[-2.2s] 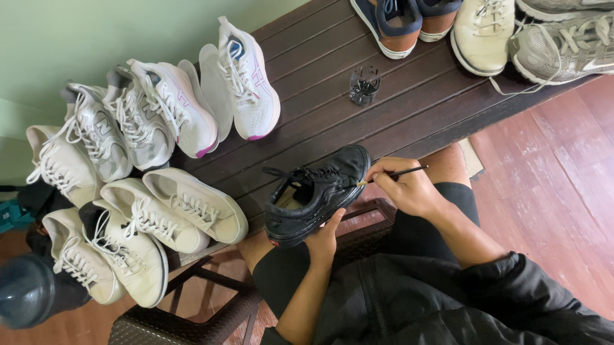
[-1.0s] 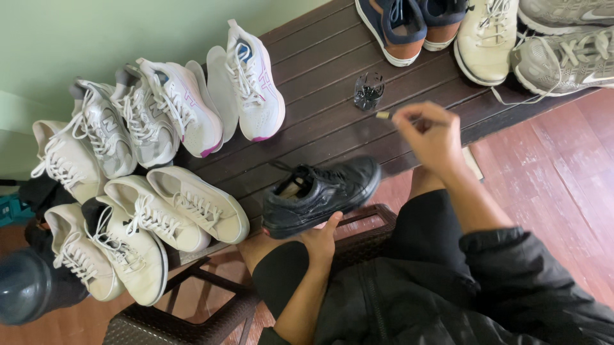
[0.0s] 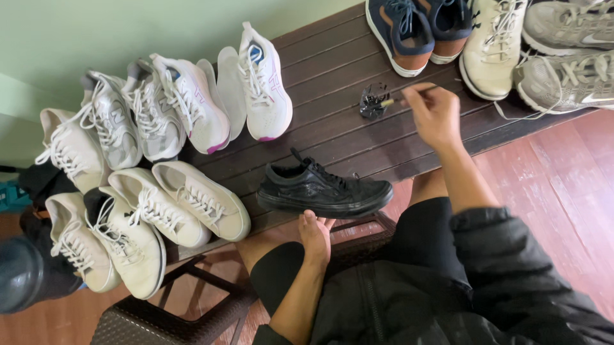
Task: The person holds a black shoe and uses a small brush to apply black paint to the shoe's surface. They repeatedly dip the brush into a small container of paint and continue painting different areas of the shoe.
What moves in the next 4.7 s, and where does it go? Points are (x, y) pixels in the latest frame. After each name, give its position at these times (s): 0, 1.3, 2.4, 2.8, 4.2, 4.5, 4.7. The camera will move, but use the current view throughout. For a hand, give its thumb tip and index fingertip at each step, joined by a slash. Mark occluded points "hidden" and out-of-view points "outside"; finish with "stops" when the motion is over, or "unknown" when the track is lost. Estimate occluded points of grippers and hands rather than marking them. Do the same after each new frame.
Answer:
small black paintbrush: (403, 98) (379, 189) (384, 198) (379, 204) (393, 194) (390, 195) (397, 191)
right hand: (408, 90)/(405, 93) (371, 189)/(366, 189) (376, 196)/(367, 198) (372, 202)/(364, 203) (387, 194)/(385, 197) (385, 194)/(381, 197) (388, 189)/(385, 194)

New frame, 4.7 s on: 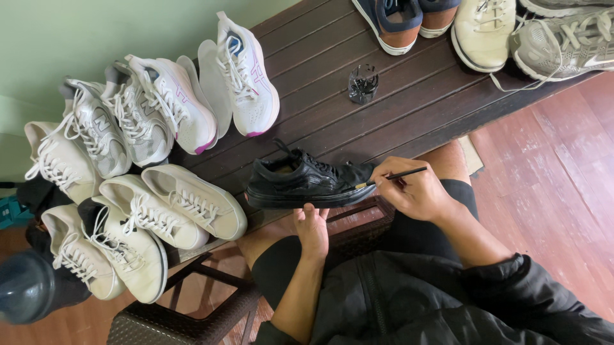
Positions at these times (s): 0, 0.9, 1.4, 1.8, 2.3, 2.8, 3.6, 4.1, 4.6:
small black paintbrush: (386, 178) (388, 172) (387, 171) (397, 135) (373, 72) (378, 72) (383, 185) (380, 189) (373, 194)
left hand: (304, 206)/(301, 189) (308, 202)/(303, 185) (308, 202)/(303, 185) (305, 201)/(300, 184) (307, 200)/(303, 183) (306, 200)/(305, 184) (277, 207)/(287, 187) (277, 204)/(291, 187) (278, 205)/(292, 189)
right hand: (376, 177)/(373, 183) (381, 171)/(378, 176) (380, 170)/(375, 175) (389, 134)/(389, 135) (370, 74)/(370, 73) (379, 73)/(380, 73) (371, 185)/(367, 185) (372, 191)/(368, 192) (366, 195)/(360, 198)

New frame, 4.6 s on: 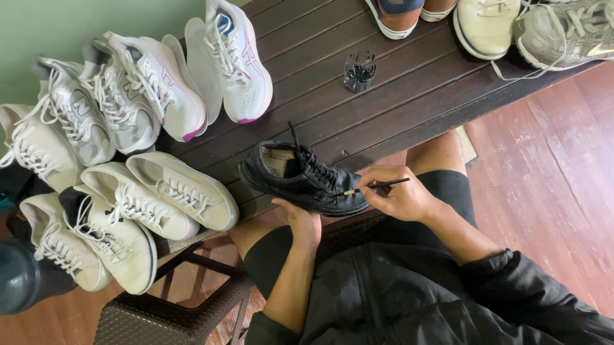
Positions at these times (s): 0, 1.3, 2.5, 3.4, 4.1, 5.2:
small black paintbrush: (371, 186) (374, 187) (377, 183) (376, 192) (401, 114) (402, 125)
left hand: (272, 196)/(287, 179) (271, 193)/(286, 178) (272, 192)/(286, 174) (272, 192)/(286, 177) (272, 192)/(287, 176) (296, 177)/(280, 177)
right hand: (363, 186)/(357, 189) (366, 186)/(362, 191) (369, 182)/(365, 185) (365, 189)/(365, 198) (395, 112)/(392, 112) (400, 121)/(394, 120)

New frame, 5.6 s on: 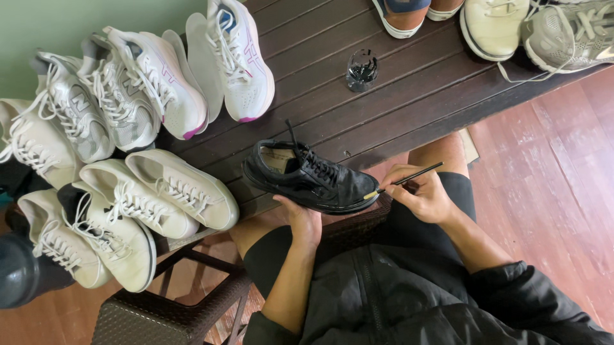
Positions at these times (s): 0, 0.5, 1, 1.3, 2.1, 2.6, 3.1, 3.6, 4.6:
small black paintbrush: (396, 182) (390, 180) (389, 178) (388, 175) (386, 185) (386, 191) (384, 200) (383, 200) (378, 48)
left hand: (273, 190)/(288, 171) (274, 191)/(285, 172) (274, 191)/(286, 170) (273, 193)/(285, 172) (273, 192)/(283, 174) (274, 191)/(284, 172) (275, 190)/(286, 173) (287, 190)/(296, 168) (272, 195)/(294, 179)
right hand: (385, 186)/(380, 188) (379, 182)/(374, 185) (379, 179)/(372, 182) (377, 173)/(369, 174) (373, 184)/(367, 192) (374, 192)/(369, 198) (372, 198)/(372, 205) (371, 198)/(373, 207) (376, 49)/(386, 64)

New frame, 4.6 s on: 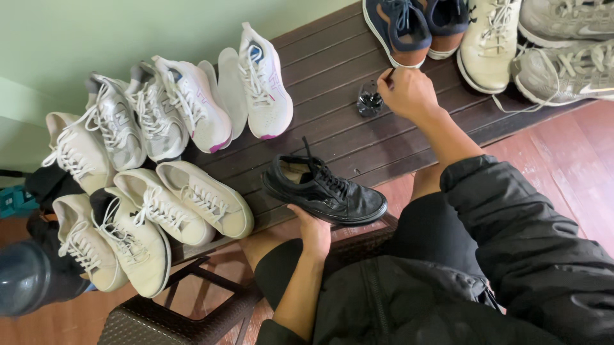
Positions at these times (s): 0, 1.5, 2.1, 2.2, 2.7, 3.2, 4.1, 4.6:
small black paintbrush: (387, 79) (401, 212) (399, 216) (401, 215) (406, 211) (426, 206) (475, 185) (403, 202)
left hand: (287, 205)/(307, 193) (289, 196)/(303, 184) (289, 197)/(305, 187) (290, 197)/(304, 186) (288, 196)/(303, 185) (289, 198)/(302, 187) (306, 195)/(311, 181) (312, 195)/(305, 180)
right hand: (385, 79)/(394, 92) (384, 212)/(379, 212) (382, 214)/(379, 217) (385, 211)/(380, 216) (390, 209)/(386, 211) (406, 204)/(401, 202) (482, 184)/(465, 179) (383, 200)/(378, 197)

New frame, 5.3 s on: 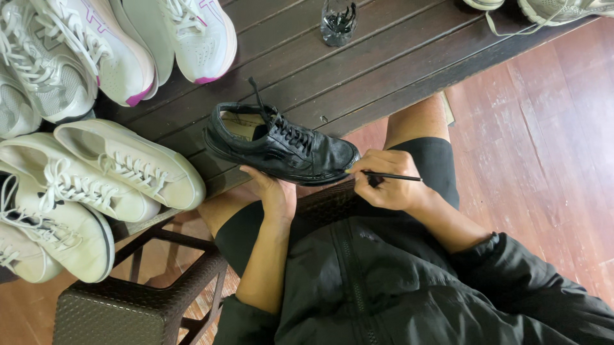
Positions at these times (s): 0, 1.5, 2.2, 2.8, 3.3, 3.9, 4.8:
small black paintbrush: (376, 174) (360, 158) (359, 152) (360, 139) (361, 5) (374, 2) (381, 175)
left hand: (244, 159)/(259, 137) (243, 162)/(261, 139) (242, 163)/(259, 140) (241, 161)/(257, 141) (250, 169)/(261, 149) (254, 163)/(251, 161) (239, 162)/(258, 141)
right hand: (355, 170)/(351, 173) (344, 159)/(338, 161) (339, 155)/(330, 165) (340, 144)/(332, 146) (356, 6)/(357, 20) (364, 10)/(364, 10) (360, 173)/(353, 173)

